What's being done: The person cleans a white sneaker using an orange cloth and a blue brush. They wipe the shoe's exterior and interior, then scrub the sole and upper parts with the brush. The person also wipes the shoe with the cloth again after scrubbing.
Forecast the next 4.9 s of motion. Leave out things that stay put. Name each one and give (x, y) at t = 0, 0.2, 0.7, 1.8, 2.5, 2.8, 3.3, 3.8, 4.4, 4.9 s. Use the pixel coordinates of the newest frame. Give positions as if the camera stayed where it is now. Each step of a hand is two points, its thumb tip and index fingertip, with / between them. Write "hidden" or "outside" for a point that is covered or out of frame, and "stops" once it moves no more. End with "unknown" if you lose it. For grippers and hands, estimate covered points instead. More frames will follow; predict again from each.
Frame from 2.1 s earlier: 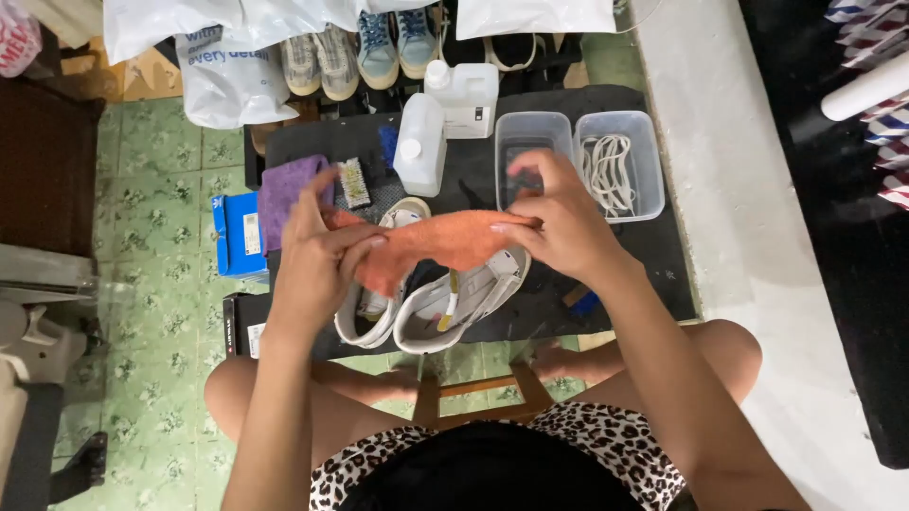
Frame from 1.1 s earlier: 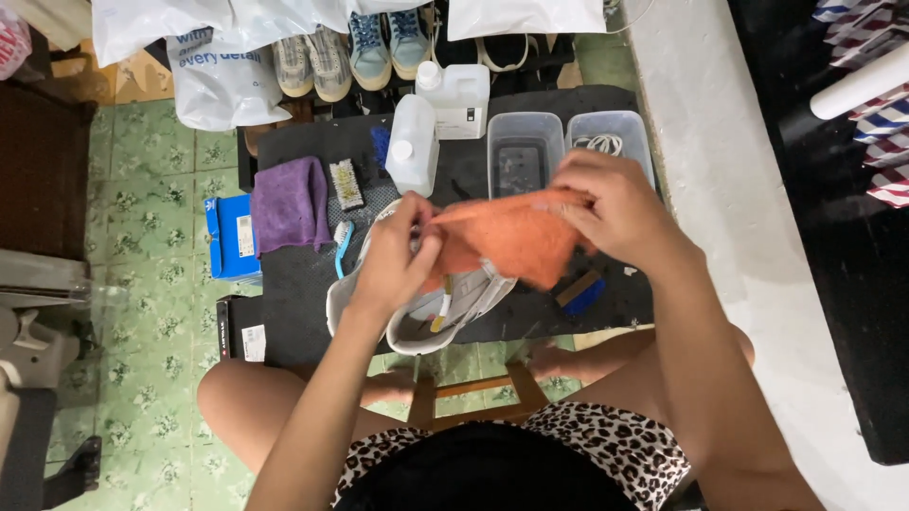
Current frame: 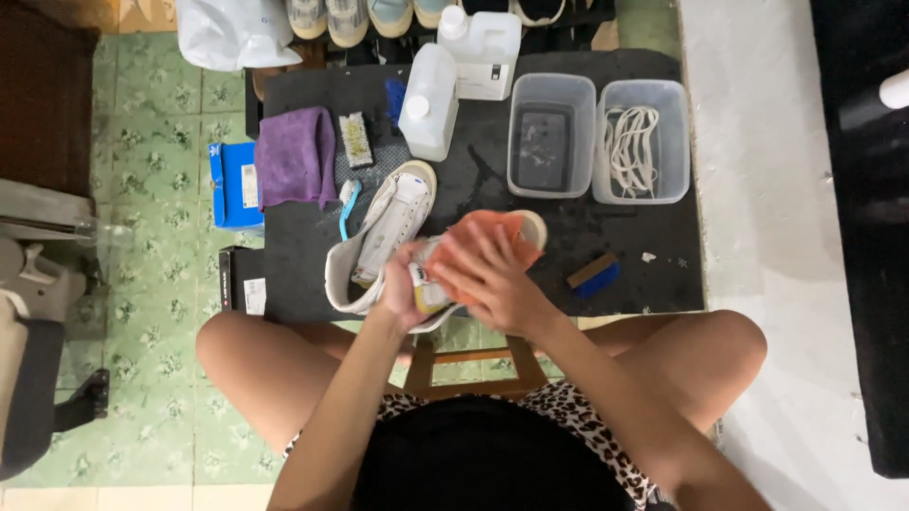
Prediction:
orange cloth: (483, 250) (477, 252) (485, 233) (455, 278) (489, 249) (443, 267) (471, 217) (438, 266) (510, 200) (524, 278)
white high-top sneaker: (454, 277) (469, 279) (471, 270) (501, 259) (486, 271) (490, 252) (457, 271) (484, 251) (451, 262) (456, 262)
left hand: (423, 246)/(454, 254) (403, 230)/(463, 250) (413, 238)/(467, 248) (411, 231)/(465, 242) (387, 230)/(459, 237) (388, 231)/(440, 250) (392, 233)/(459, 251) (367, 228)/(447, 236) (432, 287)/(447, 238) (423, 305)/(440, 246)
right hand: (456, 296)/(431, 265) (430, 315)/(407, 289) (443, 282)/(428, 246) (423, 311)/(415, 281) (433, 290)/(417, 256) (406, 326)/(390, 291) (445, 264)/(419, 218) (407, 307)/(389, 278) (473, 230)/(469, 199) (561, 254)/(543, 244)

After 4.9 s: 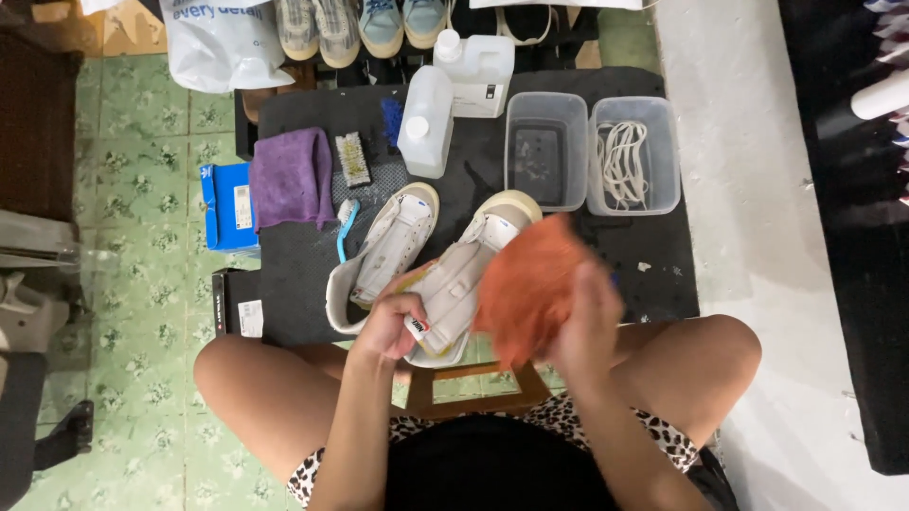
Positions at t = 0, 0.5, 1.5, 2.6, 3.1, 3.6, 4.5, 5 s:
orange cloth: (534, 290) (508, 261) (483, 281) (492, 320) (485, 298) (480, 253) (503, 254) (479, 250)
white high-top sneaker: (463, 275) (460, 280) (473, 277) (455, 305) (460, 301) (457, 307) (472, 279) (463, 282)
left hand: (431, 319)/(445, 260) (428, 313)/(444, 257) (418, 310)/(448, 277) (450, 309)/(453, 294) (438, 288)/(457, 275) (459, 314)/(447, 298) (464, 288)/(450, 280) (454, 264)/(454, 275)
right hand: (570, 266)/(551, 256) (471, 295)/(464, 264) (463, 304)/(454, 278) (503, 291)/(496, 276) (479, 282)/(479, 259) (480, 278)/(475, 248) (509, 274)/(509, 239) (485, 277)/(478, 245)

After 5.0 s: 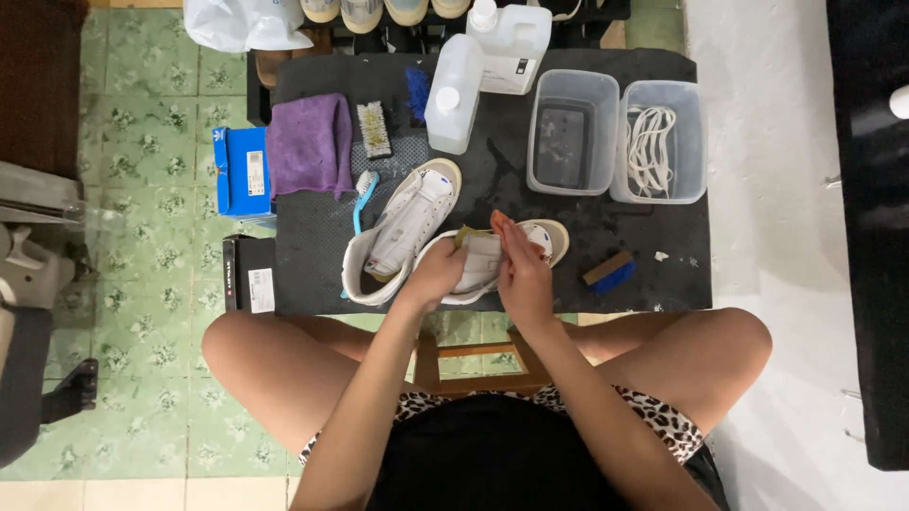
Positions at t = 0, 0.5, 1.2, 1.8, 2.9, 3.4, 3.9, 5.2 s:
orange cloth: (501, 230) (488, 249) (485, 263) (502, 248) (504, 250) (509, 253) (294, 233) (328, 235)
white high-top sneaker: (483, 261) (488, 262) (503, 256) (493, 261) (492, 255) (475, 269) (473, 260) (507, 254)
left hand: (476, 243)/(473, 254) (460, 272)/(475, 255) (457, 222)/(473, 247) (466, 210)/(474, 226) (450, 211)/(464, 231) (509, 251)/(490, 241) (285, 205)/(286, 190) (497, 268)/(482, 298)
right hand: (505, 257)/(502, 224) (485, 276)/(462, 253) (478, 285)/(458, 260) (499, 259)/(472, 249) (492, 281)/(477, 261) (509, 234)/(511, 218) (475, 251)/(469, 233) (599, 275)/(639, 248)

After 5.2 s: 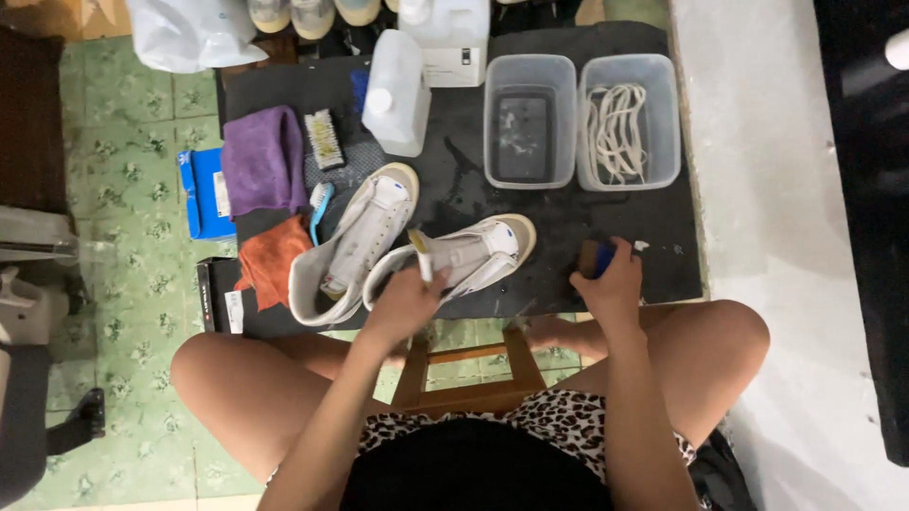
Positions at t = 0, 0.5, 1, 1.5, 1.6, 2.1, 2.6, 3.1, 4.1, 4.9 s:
white high-top sneaker: (457, 263) (456, 266) (445, 264) (448, 247) (437, 257) (441, 261) (441, 258) (448, 256) (459, 259) (445, 266)
wooden brush with blue bristles: (596, 258) (536, 254) (515, 237) (428, 272) (455, 244) (461, 238) (449, 231) (448, 252) (443, 270) (431, 251)
left hand: (454, 277)/(442, 309) (432, 251)/(438, 259) (411, 261)/(423, 261) (416, 230)/(447, 249) (409, 224)/(447, 237) (411, 224)/(451, 236) (410, 226)/(453, 241) (406, 225)/(450, 240) (418, 220)/(456, 250) (406, 228)/(441, 244)
right hand: (574, 273)/(617, 239) (513, 259)/(526, 247) (499, 253)/(510, 216) (430, 274)/(421, 265) (463, 251)/(451, 227) (467, 250)/(461, 223) (457, 248)/(442, 225) (453, 264)/(447, 250) (443, 275)/(430, 267) (423, 262)/(423, 233)

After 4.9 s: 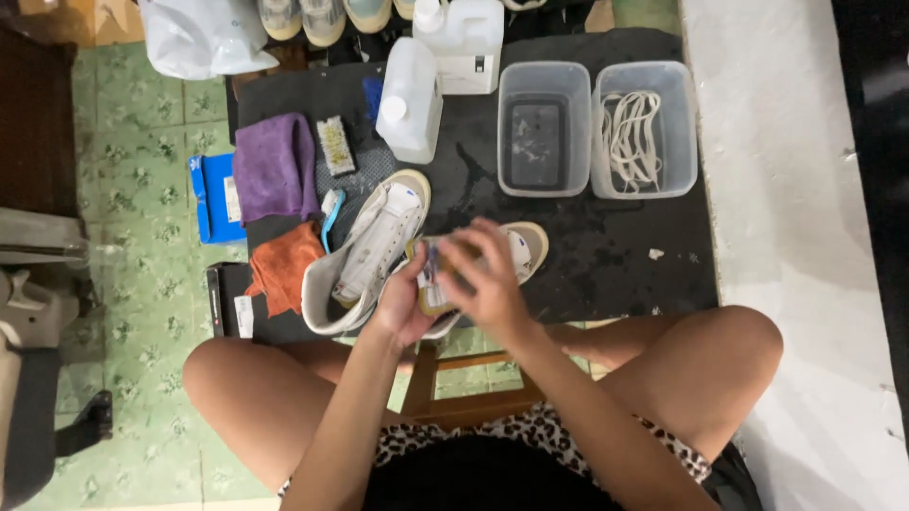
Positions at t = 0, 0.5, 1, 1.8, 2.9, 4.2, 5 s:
wooden brush with blue bristles: (446, 260) (466, 280) (457, 276) (520, 241) (469, 303) (488, 247) (469, 279)
left hand: (421, 237)/(456, 252) (428, 246)/(436, 265) (424, 241)/(452, 259) (440, 257)/(468, 278) (430, 249)/(465, 269) (453, 292)/(464, 267) (334, 263)/(333, 252)
right hand: (438, 270)/(438, 242) (449, 301)/(446, 281) (453, 289)/(450, 260) (506, 245)/(507, 222) (458, 326)/(451, 307) (485, 253)/(486, 221) (458, 290)/(453, 268)

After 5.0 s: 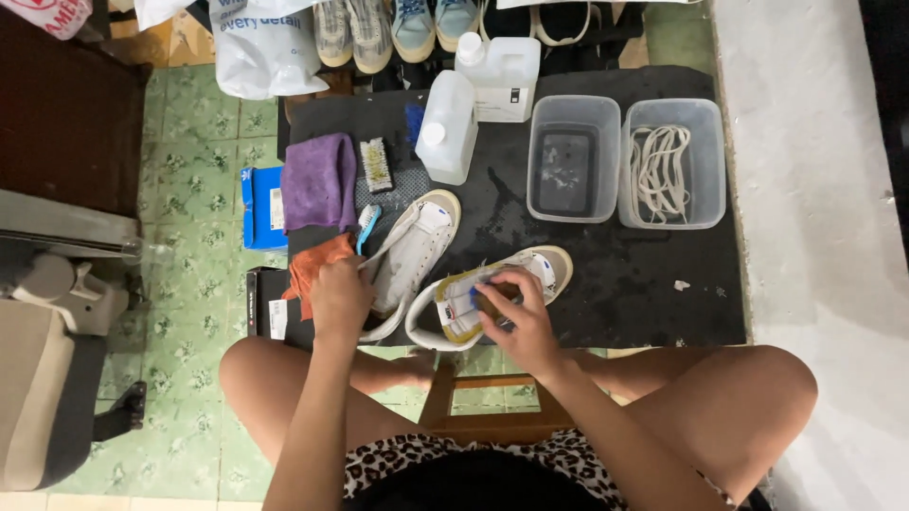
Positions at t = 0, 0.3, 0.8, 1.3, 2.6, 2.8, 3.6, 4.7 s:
white high-top sneaker: (405, 261) (379, 243) (390, 250) stops
wooden brush with blue bristles: (490, 297) (487, 297) (487, 294) (541, 264) (501, 306) (506, 289) (477, 296) (538, 287)
left hand: (363, 274)/(363, 264) (348, 271)/(349, 261) (366, 277)/(346, 257) (464, 304)/(444, 310) (474, 286)/(492, 294) (487, 320)/(482, 326) (481, 312)/(488, 287) (483, 310)/(486, 282)
right hand: (479, 307)/(476, 284) (479, 307)/(474, 284) (479, 305)/(477, 278) (539, 271)/(549, 245) (488, 328)/(485, 302) (502, 301)/(500, 272) (463, 310)/(456, 279) (531, 292)/(541, 269)

